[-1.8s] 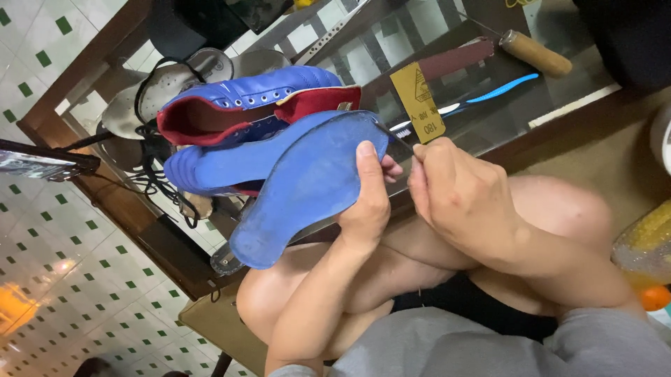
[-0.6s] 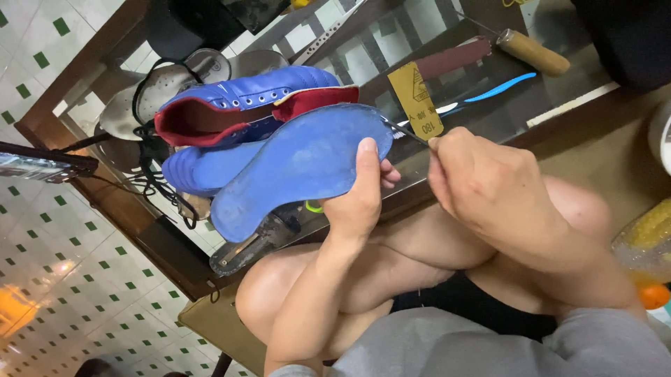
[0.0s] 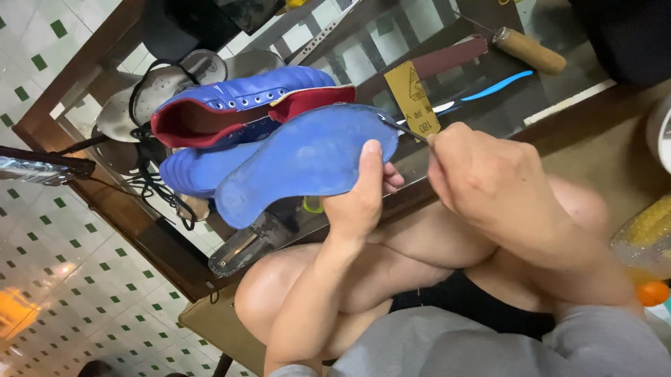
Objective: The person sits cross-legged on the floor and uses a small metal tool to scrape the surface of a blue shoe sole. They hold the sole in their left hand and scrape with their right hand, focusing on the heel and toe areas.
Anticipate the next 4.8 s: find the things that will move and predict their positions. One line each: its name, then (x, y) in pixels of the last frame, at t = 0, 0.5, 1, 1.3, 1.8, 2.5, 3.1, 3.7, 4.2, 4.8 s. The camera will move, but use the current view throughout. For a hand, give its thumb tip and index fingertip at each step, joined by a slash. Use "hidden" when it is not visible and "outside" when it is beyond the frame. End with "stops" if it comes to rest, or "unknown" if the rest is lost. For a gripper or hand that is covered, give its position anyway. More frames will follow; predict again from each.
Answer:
blue shoe sole: (301, 163) (306, 165) (290, 170) (287, 174) (292, 176) stops
small metal scraping tool: (410, 132) (412, 128) (426, 142) (392, 140) stops
left hand: (370, 147)/(378, 151) (381, 150)/(393, 158) (362, 142)/(371, 146) (356, 142)/(368, 145) (359, 143)/(366, 142) (361, 145)/(371, 144) stops
right hand: (439, 153)/(441, 145) (442, 146)/(440, 141) (446, 153)/(446, 143) (419, 161)/(418, 146) (416, 163)/(416, 152) (412, 156)/(410, 141) (414, 154)/(412, 141) stops

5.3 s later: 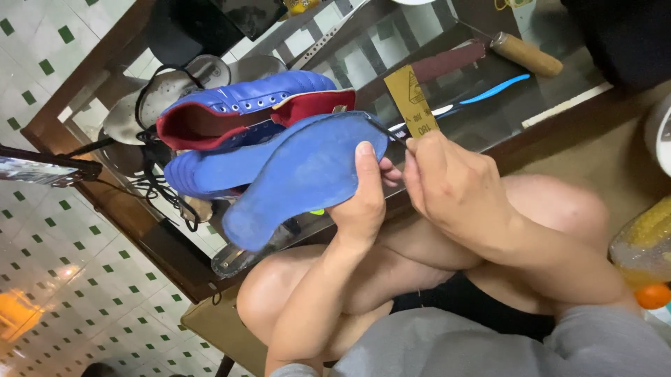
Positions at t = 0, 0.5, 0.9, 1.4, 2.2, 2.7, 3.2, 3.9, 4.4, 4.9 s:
left hand: (365, 148)/(374, 150) (366, 142)/(392, 163) (359, 140)/(388, 163) (363, 139)/(389, 163) (359, 140)/(386, 161) (360, 138)/(390, 160) stops
right hand: (415, 156)/(413, 143) (400, 150)/(414, 152) (415, 153)/(427, 154) (406, 152)/(421, 156) stops

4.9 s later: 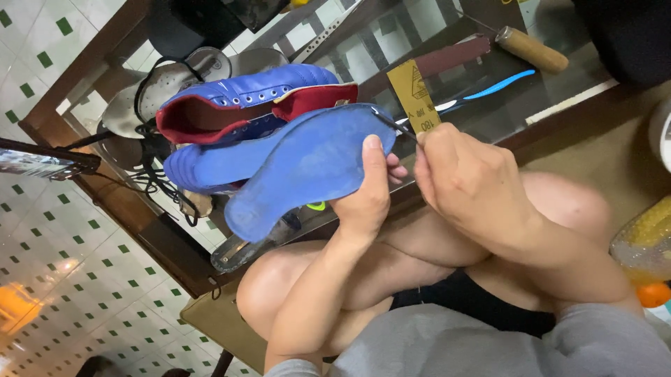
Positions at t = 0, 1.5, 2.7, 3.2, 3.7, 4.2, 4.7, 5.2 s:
blue shoe sole: (304, 169) (307, 144) (303, 146) (304, 146) (315, 144) (313, 142) (320, 141) (319, 145)
small metal scraping tool: (399, 128) (424, 128) (419, 126) (417, 123) (416, 117) (421, 119) (424, 112) (417, 125)
left hand: (369, 132)/(395, 158) (381, 142)/(387, 148) (377, 140)/(383, 145) (378, 138)/(384, 143) (391, 143)/(395, 149) (384, 140)/(391, 148) (394, 142)/(402, 157) (394, 161)/(368, 133)
right hand: (409, 145)/(429, 155) (456, 144)/(458, 139) (450, 145)/(452, 143) (448, 142)/(449, 140) (447, 136)/(446, 131) (452, 135)/(454, 133) (456, 130)/(458, 127) (417, 137)/(429, 160)

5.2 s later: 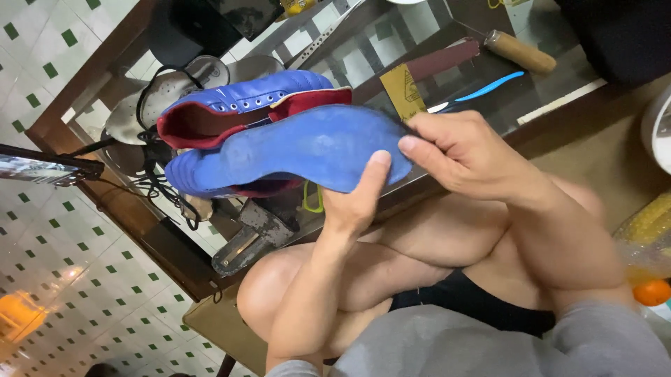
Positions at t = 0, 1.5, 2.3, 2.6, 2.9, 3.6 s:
blue shoe sole: (312, 149) (269, 157) (282, 152) (284, 149) stops
small metal scraping tool: (406, 127) (385, 131) (389, 126) stops
left hand: (387, 163)/(361, 136) (328, 147)/(291, 134) (342, 143)/(308, 132) (346, 142)/(315, 131) (349, 142)/(320, 131) (351, 142)/(324, 133)
right hand: (406, 139)/(418, 161) (420, 152)/(410, 132) (425, 145)/(420, 138) (427, 144)/(425, 142) (426, 148)/(421, 140) (429, 145)/(427, 140)

